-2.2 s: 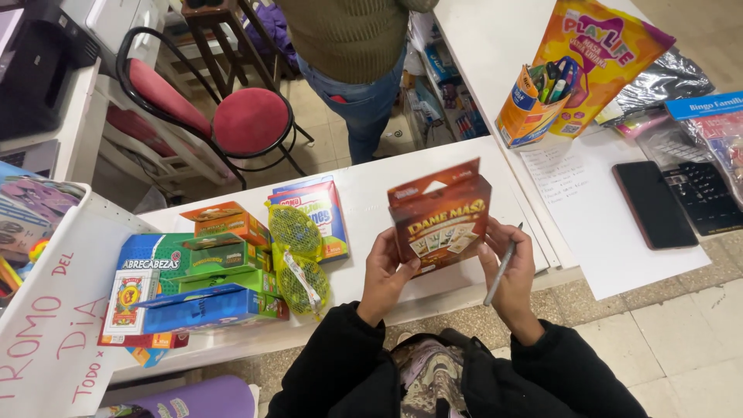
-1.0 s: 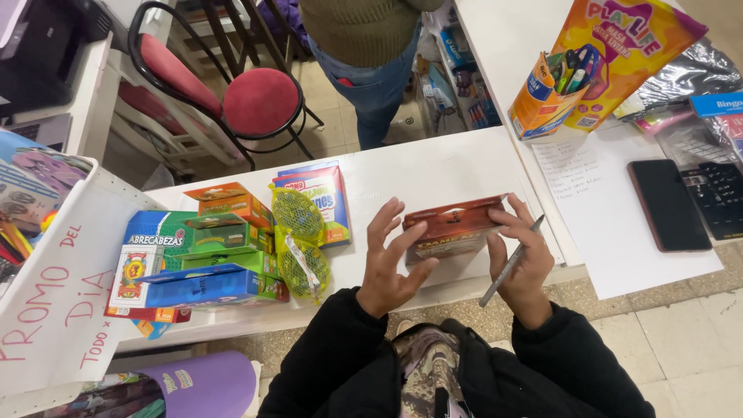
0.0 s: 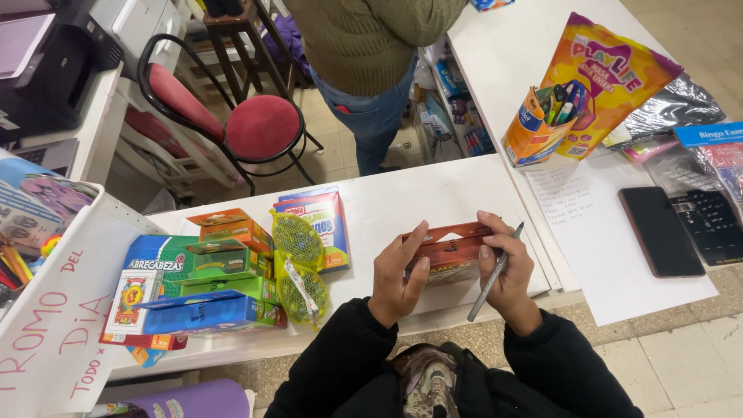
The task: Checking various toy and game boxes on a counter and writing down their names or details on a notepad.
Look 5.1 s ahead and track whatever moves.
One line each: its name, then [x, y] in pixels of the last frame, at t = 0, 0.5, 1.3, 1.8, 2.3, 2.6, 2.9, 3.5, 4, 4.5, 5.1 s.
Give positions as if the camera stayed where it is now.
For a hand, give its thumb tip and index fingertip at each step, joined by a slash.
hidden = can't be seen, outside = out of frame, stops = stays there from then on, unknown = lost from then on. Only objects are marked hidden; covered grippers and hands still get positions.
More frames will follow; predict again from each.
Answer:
gray pen: [496, 273] [495, 274] [496, 274] [496, 276] [496, 277] [497, 277] [497, 277] [497, 277] [496, 278] [502, 272] [506, 285]
left hand: [426, 263]/[428, 224] [425, 263]/[428, 224] [426, 263]/[430, 227] [426, 264]/[430, 227] [426, 266]/[431, 228] [426, 267]/[431, 228] [426, 266]/[431, 228] [426, 266]/[430, 229] [424, 265]/[430, 228] [422, 261]/[427, 225] [437, 272]/[404, 237]
right hand: [481, 244]/[485, 241] [483, 247]/[485, 243] [484, 247]/[485, 243] [484, 250]/[486, 246] [484, 250]/[487, 248] [485, 251]/[487, 248] [484, 251]/[486, 248] [484, 253]/[486, 250] [484, 252]/[486, 249] [487, 257]/[502, 251] [483, 275]/[503, 270]

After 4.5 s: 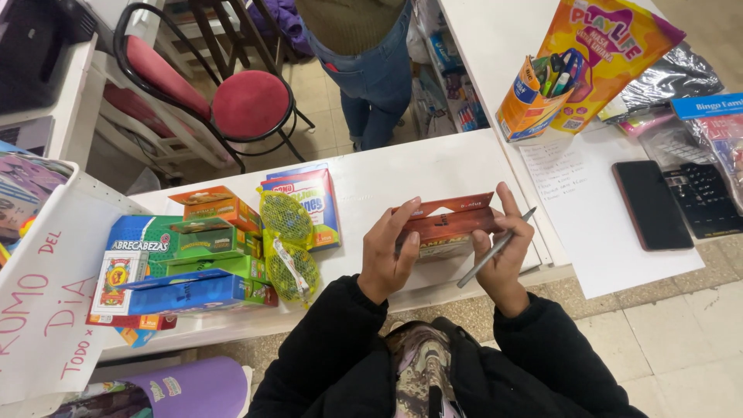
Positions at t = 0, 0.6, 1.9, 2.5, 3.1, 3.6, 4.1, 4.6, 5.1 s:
stack of red-brown Dame Más card game boxes: [447, 229] [437, 215] [461, 212] stops
gray pen: [496, 247] [500, 260] [591, 197] [591, 200] [602, 198] [596, 203] stops
left hand: [415, 237]/[420, 200] [431, 248]/[397, 214] [570, 287]/[558, 236] [550, 249]/[564, 233] stops
right hand: [481, 233]/[497, 226] [477, 251]/[497, 245] [548, 206]/[551, 204] [553, 209]/[553, 208] [563, 206]/[562, 203] [559, 209]/[558, 207] stops

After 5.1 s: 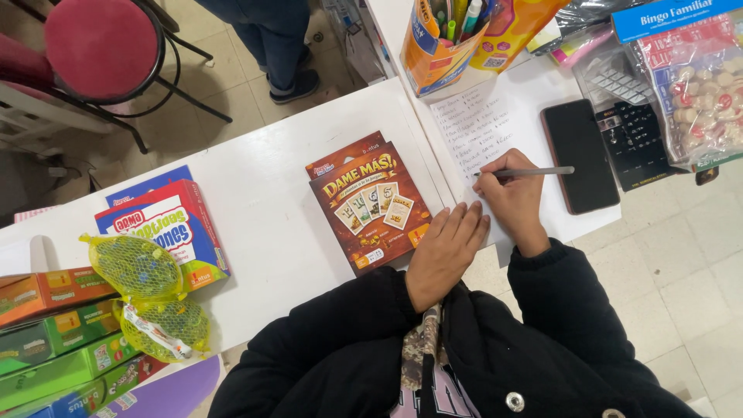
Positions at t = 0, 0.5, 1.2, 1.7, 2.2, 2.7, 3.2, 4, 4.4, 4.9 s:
gray pen: [525, 172] [528, 170] [531, 169] [532, 169] [538, 166] [538, 164] [538, 168] [541, 170] [542, 168] [557, 153]
left hand: [474, 233]/[488, 213] [475, 233]/[488, 214] [474, 233]/[489, 215] [475, 234]/[488, 215] [480, 252]/[484, 214] stops
right hand: [482, 177]/[483, 177] [487, 175]/[487, 176] [489, 175]/[488, 179] [491, 173]/[490, 176] [494, 173]/[494, 175] [493, 173]/[495, 173] [494, 176]/[492, 176] [498, 173]/[496, 175] [500, 170]/[496, 172] [511, 162]/[510, 162]

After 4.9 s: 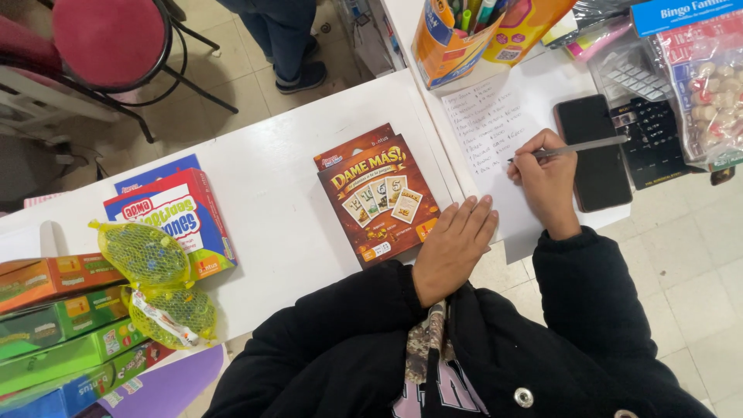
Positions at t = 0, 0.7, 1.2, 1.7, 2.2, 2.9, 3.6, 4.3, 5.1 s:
gray pen: [569, 149] [566, 153] [565, 153] [562, 152] [554, 156] [562, 157] [556, 155] [553, 154] [588, 149]
right hand: [521, 158]/[521, 157] [516, 160]/[516, 162] [515, 160]/[514, 164] [518, 159]/[515, 161] [506, 168]/[507, 165] [516, 158]/[512, 158] [513, 163]/[513, 161] [506, 166]/[508, 163] [536, 156]/[537, 154]

